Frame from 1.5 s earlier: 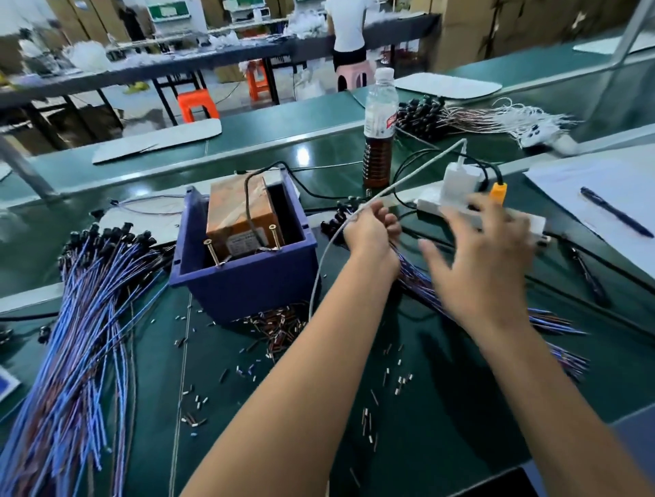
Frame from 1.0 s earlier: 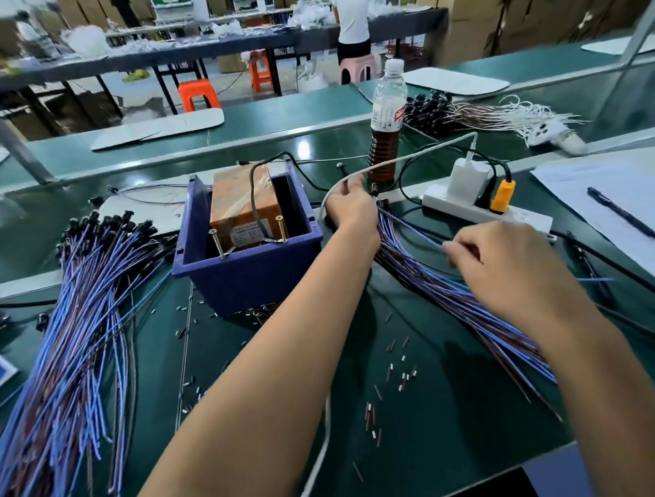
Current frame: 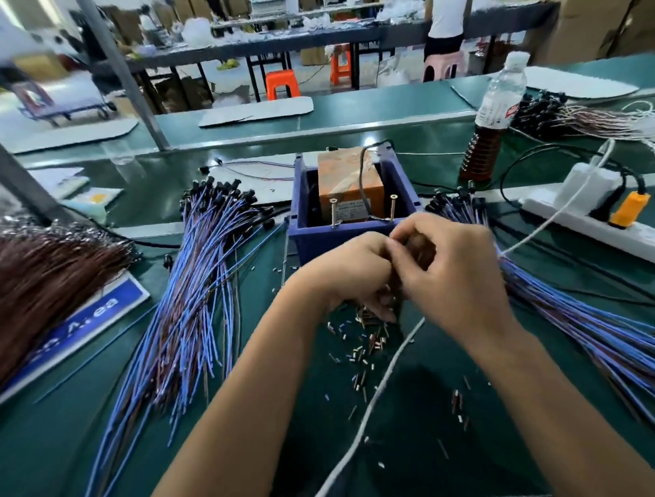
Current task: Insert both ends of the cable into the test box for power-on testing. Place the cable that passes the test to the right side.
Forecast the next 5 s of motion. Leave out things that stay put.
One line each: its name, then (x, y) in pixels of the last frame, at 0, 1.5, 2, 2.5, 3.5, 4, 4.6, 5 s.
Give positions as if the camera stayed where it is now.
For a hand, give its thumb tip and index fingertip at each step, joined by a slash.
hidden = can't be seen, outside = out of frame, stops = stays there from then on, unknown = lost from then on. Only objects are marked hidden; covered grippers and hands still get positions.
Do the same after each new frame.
blue and brown cable with small bulb: hidden (160, 231) (272, 309) (350, 279) (339, 290) (318, 274) (331, 299) (335, 314)
right hand: (392, 242)/(391, 243) (240, 266)/(242, 278) (338, 266)/(342, 273) (376, 265)/(371, 270) (364, 261)/(366, 282) (388, 245)/(385, 257) (363, 259)/(360, 259) (402, 230)/(396, 237)

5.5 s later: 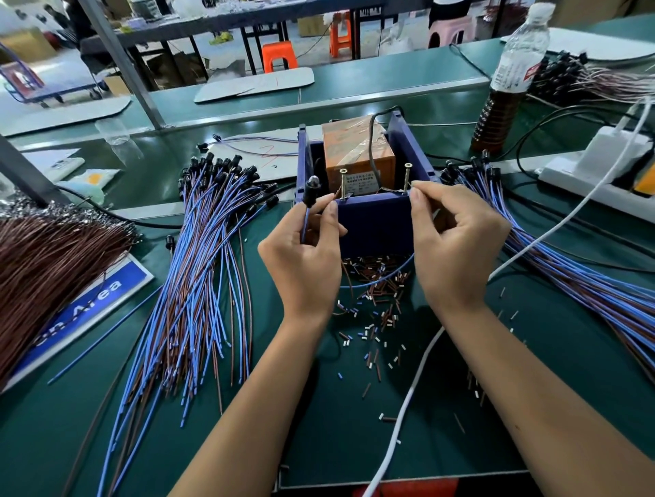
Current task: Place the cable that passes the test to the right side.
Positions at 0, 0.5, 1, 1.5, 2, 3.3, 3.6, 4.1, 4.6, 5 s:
blue and brown cable with small bulb: (346, 285) (347, 286) (386, 289) outside (535, 244) (518, 234) hidden hidden hidden hidden
left hand: (327, 205)/(334, 203) (331, 206)/(340, 204) (371, 189)/(380, 195) unknown
right hand: (426, 186)/(417, 185) (424, 188)/(416, 189) (452, 182)/(439, 183) outside (545, 219)/(602, 180) (501, 243)/(520, 228) (509, 236)/(528, 226) (517, 177)/(517, 171) (271, 265)/(256, 238) (248, 278)/(245, 249)

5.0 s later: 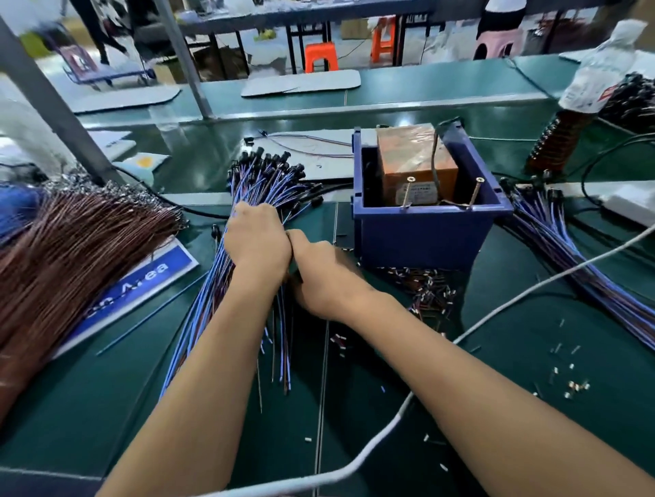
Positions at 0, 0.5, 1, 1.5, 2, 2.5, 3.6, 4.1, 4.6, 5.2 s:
blue and brown cable with small bulb: (256, 241) (255, 186) (302, 203) (329, 236) (426, 252) (414, 254) (389, 247) (410, 255) (399, 297) (404, 300)
left hand: (259, 224)/(257, 221) (248, 154)/(258, 152) (236, 119)/(259, 131) (308, 154)/(315, 187) (434, 247)/(435, 246) (426, 248)/(421, 259) (416, 230)/(422, 242) (430, 242)/(435, 239) (382, 213)/(391, 219) (391, 219)/(397, 214)
right hand: (292, 276)/(291, 247) (280, 220)/(276, 235) (352, 217)/(347, 246) (433, 242)/(434, 256) (444, 250)/(447, 260) (447, 247)/(444, 255) (434, 241)/(431, 235) (449, 231)/(448, 240) (501, 209)/(493, 210) (492, 205)/(480, 201)

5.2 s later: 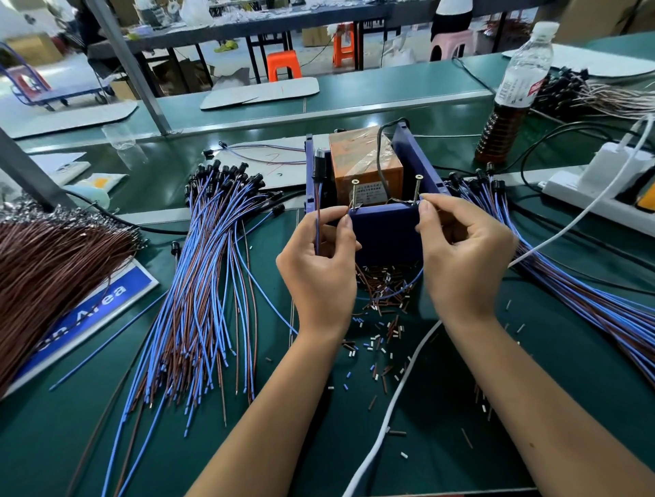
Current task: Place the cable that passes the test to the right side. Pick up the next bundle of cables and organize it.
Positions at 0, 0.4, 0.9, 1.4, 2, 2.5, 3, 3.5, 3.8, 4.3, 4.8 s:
blue and brown cable with small bulb: (360, 297) (359, 297) (359, 298) (359, 295) (635, 327) (552, 259) (548, 254) (519, 254) hidden hidden hidden
left hand: (341, 220)/(346, 215) (338, 221)/(344, 216) (337, 222)/(344, 220) (333, 221)/(340, 218) (630, 260)/(645, 271) (531, 205)/(553, 198) (496, 181)/(492, 203) (496, 215)/(488, 216) (498, 235)/(499, 235) (379, 270)/(399, 287) (236, 221)/(230, 213)
right hand: (431, 199)/(421, 197) (433, 202)/(422, 198) (434, 202)/(423, 198) (439, 201)/(426, 201) outside (570, 234)/(582, 211) (573, 262)/(580, 274) (515, 252)/(523, 248) (521, 250)/(523, 243) (405, 231)/(406, 230) (248, 291)/(268, 286)

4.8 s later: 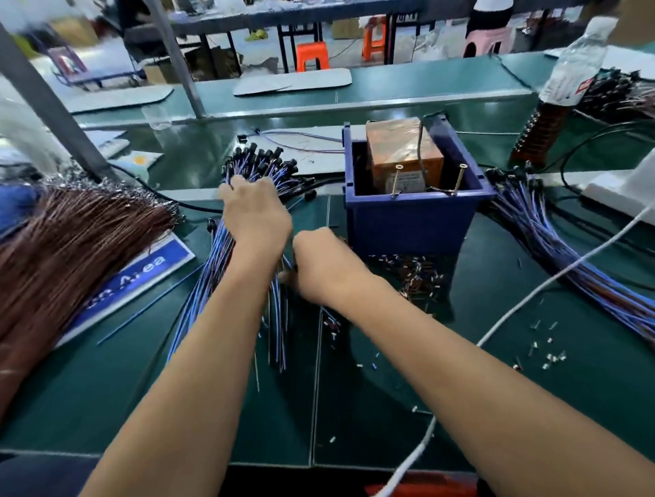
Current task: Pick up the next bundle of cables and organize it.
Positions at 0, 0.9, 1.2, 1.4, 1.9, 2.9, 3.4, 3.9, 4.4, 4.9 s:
blue and brown cable with small bulb: hidden (272, 245) (289, 145) (296, 137) (307, 197) (402, 254) (397, 245) (399, 245) (385, 227) (399, 235)
left hand: (272, 203)/(266, 195) (291, 179)/(297, 188) (269, 61)/(288, 64) (246, 41)/(258, 32) (252, 94)/(267, 120) (422, 235)/(420, 245) (412, 237)/(422, 235) (408, 238)/(415, 236) (396, 214)/(401, 230) (416, 219)/(422, 226)
right hand: (281, 270)/(301, 266) (297, 265)/(304, 261) (273, 222)/(296, 178) (301, 180)/(302, 167) (401, 213)/(404, 227) (439, 237)/(439, 240) (440, 230)/(438, 241) (440, 233)/(442, 243) (427, 236)/(421, 220) (436, 219)/(435, 223)

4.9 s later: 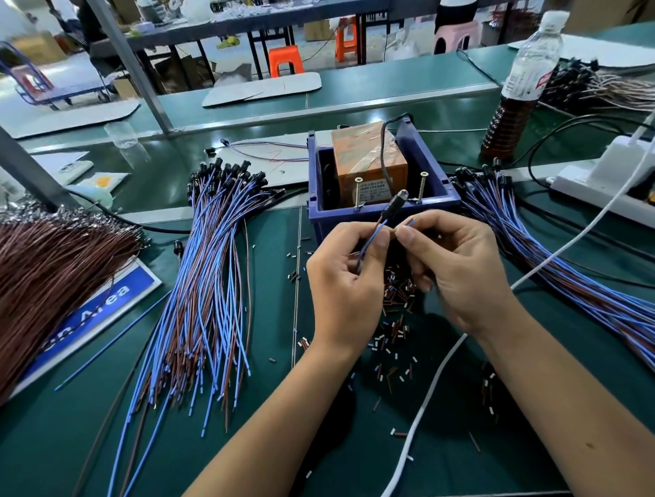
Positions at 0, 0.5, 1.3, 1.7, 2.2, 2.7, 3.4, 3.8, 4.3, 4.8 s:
blue and brown cable with small bulb: (364, 249) (348, 245) (363, 314) (364, 314) (364, 315) (562, 337) (546, 255) (552, 229) (542, 253) hidden
left hand: (380, 231)/(387, 237) (360, 225)/(363, 224) (344, 224)/(349, 212) (343, 225)/(349, 213) (342, 227)/(349, 217) (566, 228)/(604, 251) (525, 192)/(564, 193) (492, 171)/(528, 178) (466, 177)/(465, 193) (512, 212)/(512, 215)
right hand: (399, 230)/(399, 234) (415, 214)/(415, 221) (438, 200)/(429, 197) (441, 200)/(430, 197) (443, 201)/(432, 198) outside (597, 233)/(627, 209) (576, 235)/(582, 268) (577, 267)/(583, 277) (503, 262)/(542, 241)

